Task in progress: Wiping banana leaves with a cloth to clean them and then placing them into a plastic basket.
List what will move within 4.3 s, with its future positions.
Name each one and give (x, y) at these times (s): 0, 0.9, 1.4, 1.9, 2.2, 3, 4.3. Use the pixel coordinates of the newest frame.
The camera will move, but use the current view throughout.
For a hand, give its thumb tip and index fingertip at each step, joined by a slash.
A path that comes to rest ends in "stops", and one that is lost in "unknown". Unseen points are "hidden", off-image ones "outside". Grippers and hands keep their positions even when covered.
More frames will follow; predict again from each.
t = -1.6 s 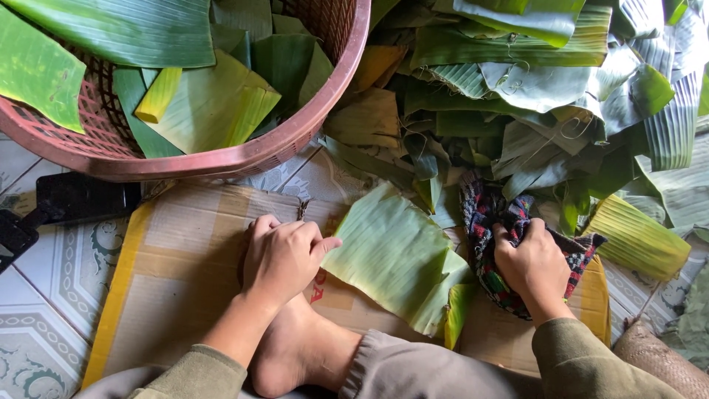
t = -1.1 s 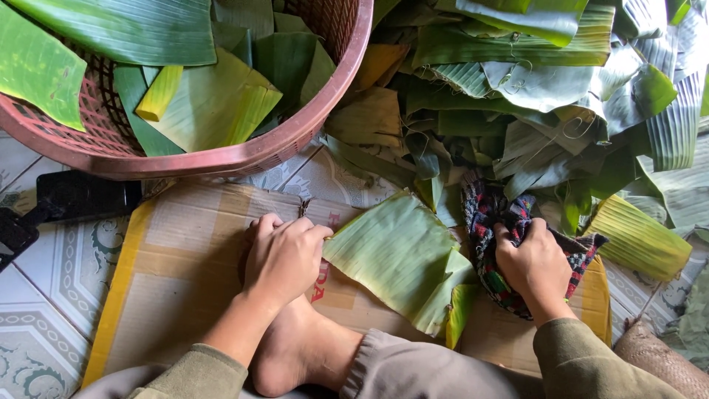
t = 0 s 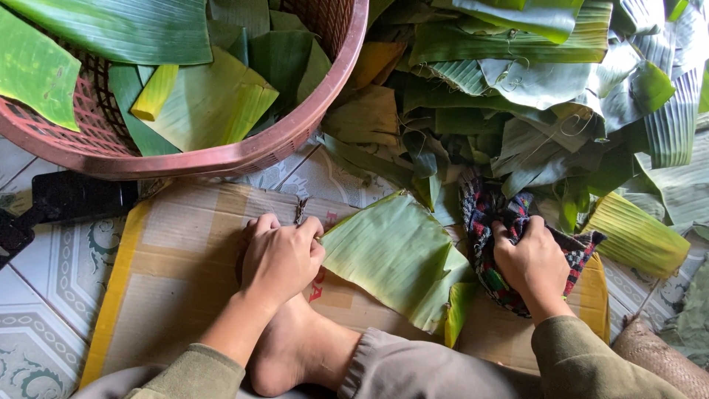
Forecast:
left hand: (313, 242)/(317, 239) (316, 240)/(318, 239) (316, 236)/(318, 236) (323, 235)/(317, 236) (320, 237)/(313, 241) (330, 235)/(318, 229) (327, 241)/(318, 242)

